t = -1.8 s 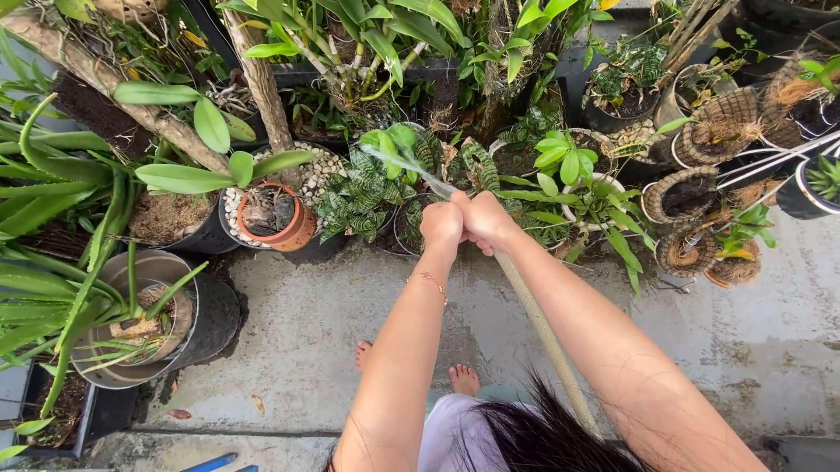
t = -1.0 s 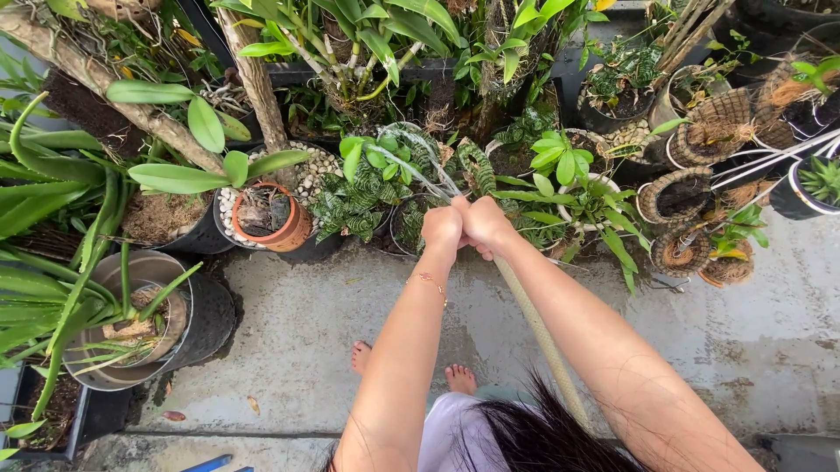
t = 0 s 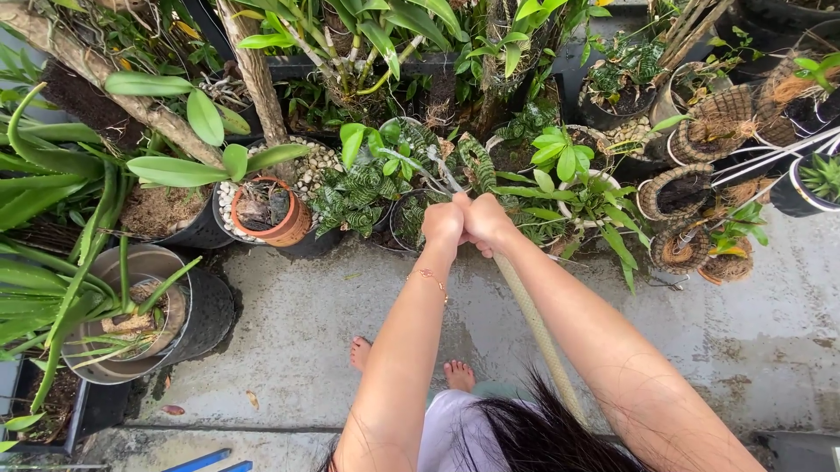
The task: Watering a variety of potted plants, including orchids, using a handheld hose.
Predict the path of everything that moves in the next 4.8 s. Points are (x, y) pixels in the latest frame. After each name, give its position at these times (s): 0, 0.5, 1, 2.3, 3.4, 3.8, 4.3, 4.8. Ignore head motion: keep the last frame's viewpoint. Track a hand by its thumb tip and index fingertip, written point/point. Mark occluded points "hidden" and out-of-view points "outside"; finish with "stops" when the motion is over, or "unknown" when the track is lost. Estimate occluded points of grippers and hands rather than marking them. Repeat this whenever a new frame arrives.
left hand: (450, 211)/(460, 216) (449, 215)/(458, 219) (457, 209)/(467, 214) (465, 211)/(473, 217) (460, 215)/(466, 226) (457, 216)/(462, 228) (455, 218)/(466, 233) (445, 220)/(451, 235)
right hand: (460, 202)/(461, 232) (459, 206)/(458, 235) (471, 200)/(468, 229) (477, 201)/(473, 231) (468, 206)/(468, 241) (460, 206)/(464, 244) (462, 207)/(467, 245) (446, 212)/(457, 248)

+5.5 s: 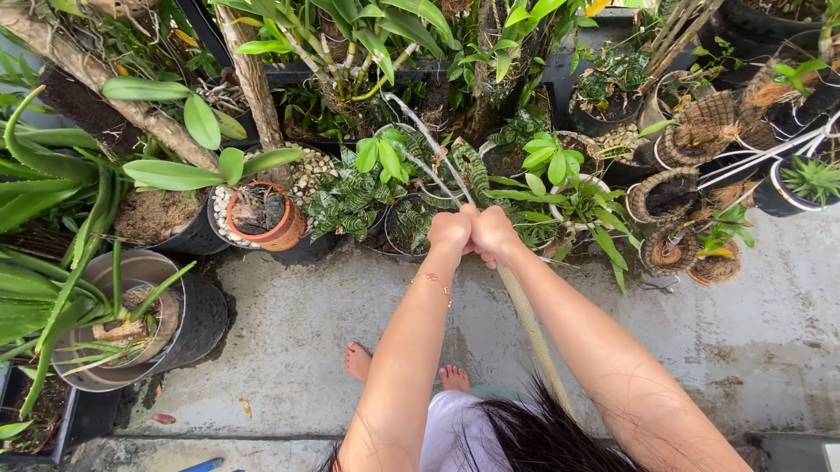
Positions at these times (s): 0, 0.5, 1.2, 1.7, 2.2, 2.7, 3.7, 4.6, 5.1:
beige garden hose: (533, 330) (541, 332) (543, 334) (539, 335) (535, 337) (537, 337) (537, 339) (551, 344) (557, 347)
left hand: (463, 217)/(464, 228) (467, 218)/(472, 231) (456, 223)/(462, 238) (450, 227)/(458, 240) (448, 227)/(455, 240) (448, 231)/(457, 242) (465, 223)/(468, 238) (480, 221)/(480, 234) (492, 221)/(492, 235)
right hand: (468, 210)/(467, 241) (476, 213)/(472, 246) (464, 217)/(468, 253) (454, 216)/(463, 252) (449, 220)/(458, 253) (450, 219)/(460, 254) (472, 221)/(470, 253) (485, 218)/(480, 252) (499, 219)/(492, 251)

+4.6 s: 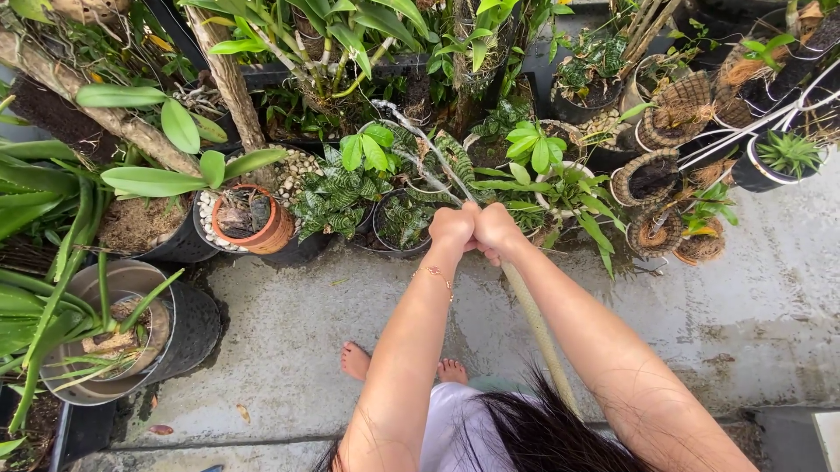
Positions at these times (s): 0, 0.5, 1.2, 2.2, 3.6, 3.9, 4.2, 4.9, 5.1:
beige garden hose: (541, 330) (547, 332) (544, 331) (553, 333) (521, 325) (520, 326) (521, 326) (544, 336) (547, 339)
left hand: (465, 213)/(467, 226) (477, 212)/(478, 225) (478, 210)/(478, 224) (475, 217)/(478, 230) (433, 229)/(446, 243) (429, 233)/(443, 247) (430, 233)/(443, 248) (461, 229)/(467, 242) (468, 227)/(473, 241)
right hand: (470, 209)/(467, 243) (484, 209)/(479, 241) (483, 208)/(479, 241) (485, 210)/(483, 244) (432, 219)/(446, 252) (431, 221)/(444, 254) (431, 222)/(445, 255) (468, 218)/(473, 253) (475, 219)/(479, 253)

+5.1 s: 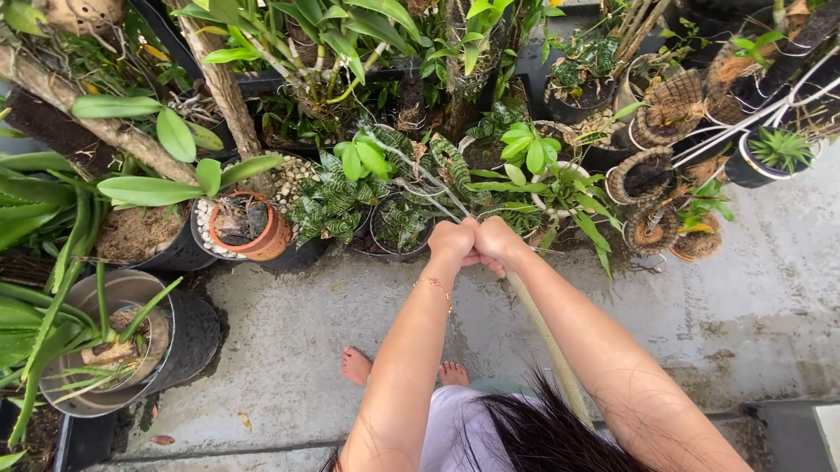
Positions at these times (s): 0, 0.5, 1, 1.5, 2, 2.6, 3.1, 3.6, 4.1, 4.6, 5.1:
beige garden hose: (546, 337) (552, 341) (576, 350) (586, 352) (584, 358) (588, 358) (584, 355) stops
left hand: (464, 228)/(470, 242) (486, 228)/(486, 242) (526, 222)/(523, 239) (549, 227)/(541, 242) (538, 237)/(537, 253) (545, 231)/(539, 245) (546, 223)/(546, 245) (538, 226)/(530, 241) (537, 227)/(530, 240) (536, 223)/(532, 239) (542, 222)/(534, 237)
right hand: (471, 220)/(476, 254) (497, 226)/(488, 258) (532, 225)/(521, 255) (552, 224)/(539, 255) (543, 240)/(536, 268) (549, 226)/(541, 256) (555, 222)/(543, 255) (538, 226)/(529, 259) (539, 223)/(529, 257) stops

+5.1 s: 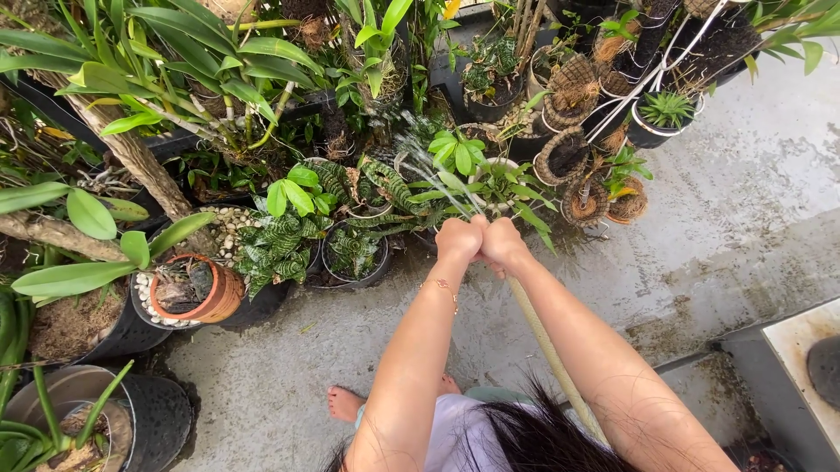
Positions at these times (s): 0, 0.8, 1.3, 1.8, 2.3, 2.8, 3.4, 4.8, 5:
beige garden hose: (542, 337) (550, 341) (550, 341) (555, 337) (554, 339) (554, 337) (550, 333) (520, 289) (488, 225)
left hand: (475, 224)/(473, 240) (482, 224)/(487, 242) (483, 237)/(475, 228) (479, 258)/(464, 218) (481, 260)/(463, 210) (456, 251)/(452, 232) (472, 235)/(451, 243) (450, 247)/(446, 251) (448, 249)/(443, 250)
right hand: (478, 223)/(475, 254) (493, 221)/(487, 255) (491, 223)/(493, 251) (504, 225)/(504, 252) (494, 227)/(496, 252) (501, 223)/(499, 249) (489, 224)/(492, 249) (481, 228)/(487, 251) (489, 226)/(493, 250)

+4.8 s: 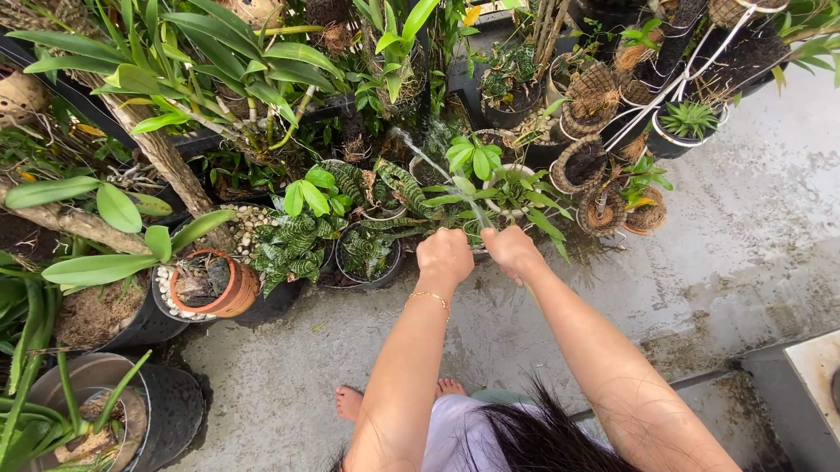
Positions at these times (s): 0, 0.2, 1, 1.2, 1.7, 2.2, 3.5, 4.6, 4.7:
beige garden hose: (532, 296) (501, 231) (529, 277) (524, 278) (538, 293) (528, 289) (555, 348) (359, 366) (350, 371)
left hand: (463, 252)/(458, 255) (460, 253)/(455, 254) (457, 253)/(450, 254) (452, 253)/(446, 253) (456, 254)/(452, 255) (447, 253)/(443, 258) (390, 268)/(386, 276) (241, 331)/(243, 333) (234, 335)/(237, 337)
right hand: (494, 234)/(499, 257) (502, 232)/(505, 256) (483, 220)/(494, 241) (477, 222)/(489, 241) (495, 225)/(501, 251) (471, 230)/(479, 259) (403, 227)/(420, 244) (232, 301)/(264, 304) (224, 309)/(260, 307)

